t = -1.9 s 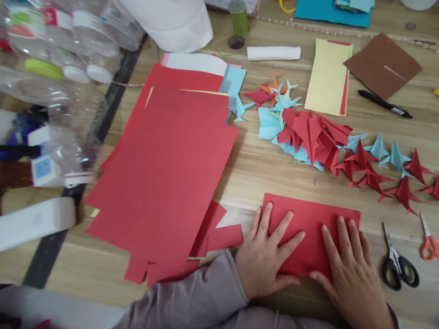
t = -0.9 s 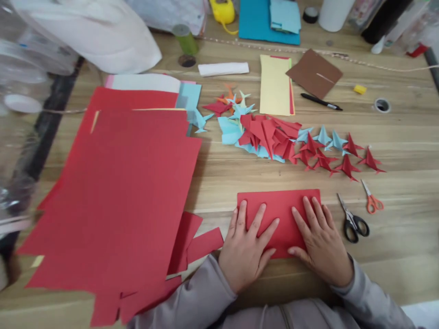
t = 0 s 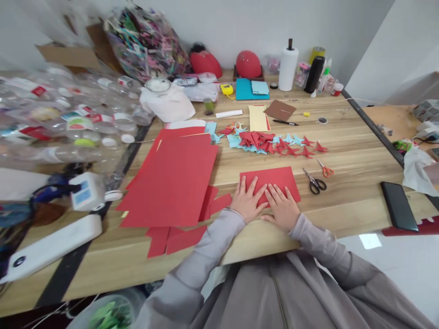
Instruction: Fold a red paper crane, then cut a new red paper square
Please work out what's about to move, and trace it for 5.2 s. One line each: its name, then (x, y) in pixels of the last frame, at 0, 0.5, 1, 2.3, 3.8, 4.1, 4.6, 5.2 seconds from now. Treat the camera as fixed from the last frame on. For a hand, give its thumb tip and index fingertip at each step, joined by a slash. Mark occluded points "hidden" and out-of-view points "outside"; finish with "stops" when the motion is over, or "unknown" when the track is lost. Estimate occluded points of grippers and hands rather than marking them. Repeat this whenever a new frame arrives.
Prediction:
red paper square: (270, 186) (269, 185) (270, 185) (269, 186) (269, 186) (269, 185) (262, 174) (261, 175)
right hand: (260, 216)/(265, 191) (272, 220)/(277, 194) (277, 213)/(283, 189) (270, 216)/(275, 190) (279, 218)/(283, 201) (286, 209)/(286, 201) (273, 186)/(270, 186) (276, 190)/(272, 192)

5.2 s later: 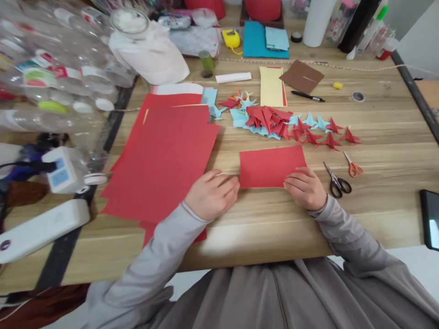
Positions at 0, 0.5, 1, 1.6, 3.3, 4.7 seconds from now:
red paper square: (272, 167) (276, 163) (256, 162) (266, 165) (274, 169) (262, 190)
left hand: (234, 190)/(238, 188) (281, 184)/(284, 178) (262, 181)/(266, 179) (280, 185)/(283, 181) (258, 166)/(263, 154) (257, 163)/(258, 164)
right hand: (288, 188)/(283, 188) (290, 183)/(281, 180) (298, 177)/(294, 178) (288, 180)/(281, 181) (300, 167)/(297, 165) (292, 176)/(294, 182)

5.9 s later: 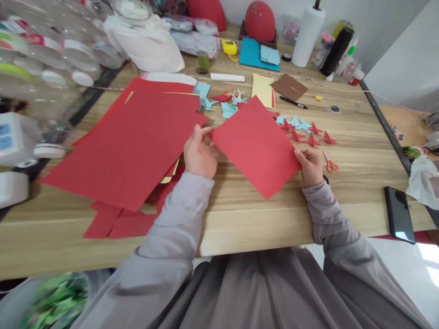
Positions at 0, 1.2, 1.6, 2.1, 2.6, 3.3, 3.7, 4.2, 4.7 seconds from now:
red paper square: (257, 145) (246, 143) (246, 143) (240, 143) (239, 143) (240, 144) stops
orange-handled scissors: (330, 163) (331, 162) (331, 162) (297, 158) (288, 175) (285, 178) (286, 179) (290, 170) (290, 173)
right hand: (294, 150)/(293, 155) (332, 168)/(334, 167) (327, 165)/(332, 157) (299, 161)/(291, 158) (298, 179)/(279, 182) (297, 179)/(277, 184) (297, 180)/(277, 185) (301, 170)/(282, 175) (305, 172)/(284, 177)

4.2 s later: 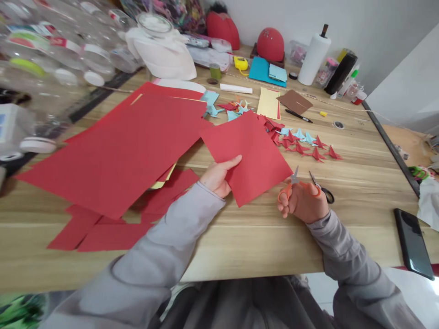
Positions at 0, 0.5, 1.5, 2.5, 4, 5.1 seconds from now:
red paper square: (246, 155) (246, 153) (243, 151) (248, 151) (237, 144) (232, 134)
left hand: (244, 157)/(242, 150) (248, 158)/(241, 147) (244, 154)/(236, 146) (238, 151)/(235, 155) (230, 148)/(224, 147) (246, 156)/(241, 146)
right hand: (306, 184)/(286, 188) (312, 187)/(288, 191) (311, 191)/(283, 191) (311, 200)/(280, 189) (311, 191)/(282, 191) (297, 196)/(278, 181)

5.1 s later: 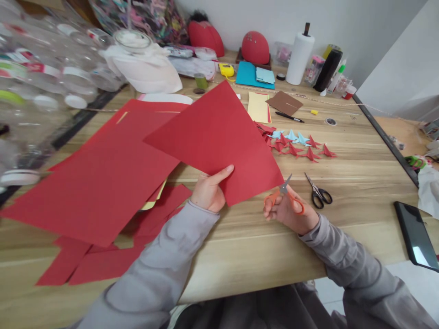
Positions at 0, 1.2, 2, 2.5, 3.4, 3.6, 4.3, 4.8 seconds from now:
red paper square: (219, 144) (225, 146) (224, 144) (232, 152) (236, 154) (233, 152) (236, 156) (239, 158)
orange-handled scissors: (283, 193) (281, 196) (286, 192) (281, 202) (282, 203) (283, 199) (285, 202) (286, 203)
left hand: (237, 166)/(231, 155) (222, 161)/(224, 165) (220, 159)/(221, 161) (227, 161)/(225, 161) (227, 162)/(228, 164) (226, 162)/(226, 163) (230, 162)/(229, 159) (233, 164)/(232, 163)
right hand: (292, 202)/(272, 187) (298, 200)/(271, 200) (299, 193)/(274, 195) (298, 203)/(272, 209) (297, 201)/(273, 210) (298, 200)/(275, 207) (301, 204)/(277, 209) (302, 210)/(277, 203)

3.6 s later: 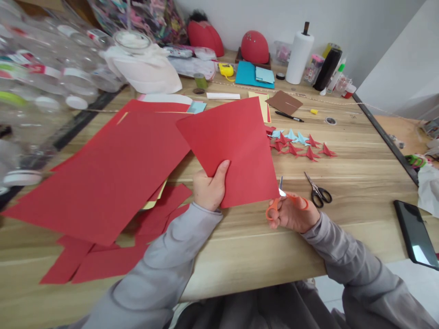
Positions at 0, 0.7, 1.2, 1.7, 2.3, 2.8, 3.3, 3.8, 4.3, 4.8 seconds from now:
red paper square: (233, 152) (236, 155) (239, 158) (242, 159) (238, 155) (239, 155) (241, 158) stops
orange-handled scissors: (283, 198) (285, 201) (286, 202) (287, 201) (287, 194) (288, 193) (288, 196) (288, 192) stops
left hand: (227, 162)/(227, 163) (230, 162)/(229, 159) (233, 164)/(232, 162) (234, 167)/(233, 169) (231, 166)/(230, 169) (230, 165)/(230, 167) (233, 167)/(231, 166) (231, 165)/(230, 167) (235, 168)/(234, 169) (233, 167)/(233, 169)
right hand: (298, 198)/(275, 206) (301, 203)/(277, 208) (302, 209)/(277, 202) (305, 203)/(277, 203) (305, 198)/(276, 192) (302, 200)/(282, 194) (307, 199)/(278, 197) (304, 197)/(281, 192) (304, 195)/(278, 197) (301, 196)/(280, 190)

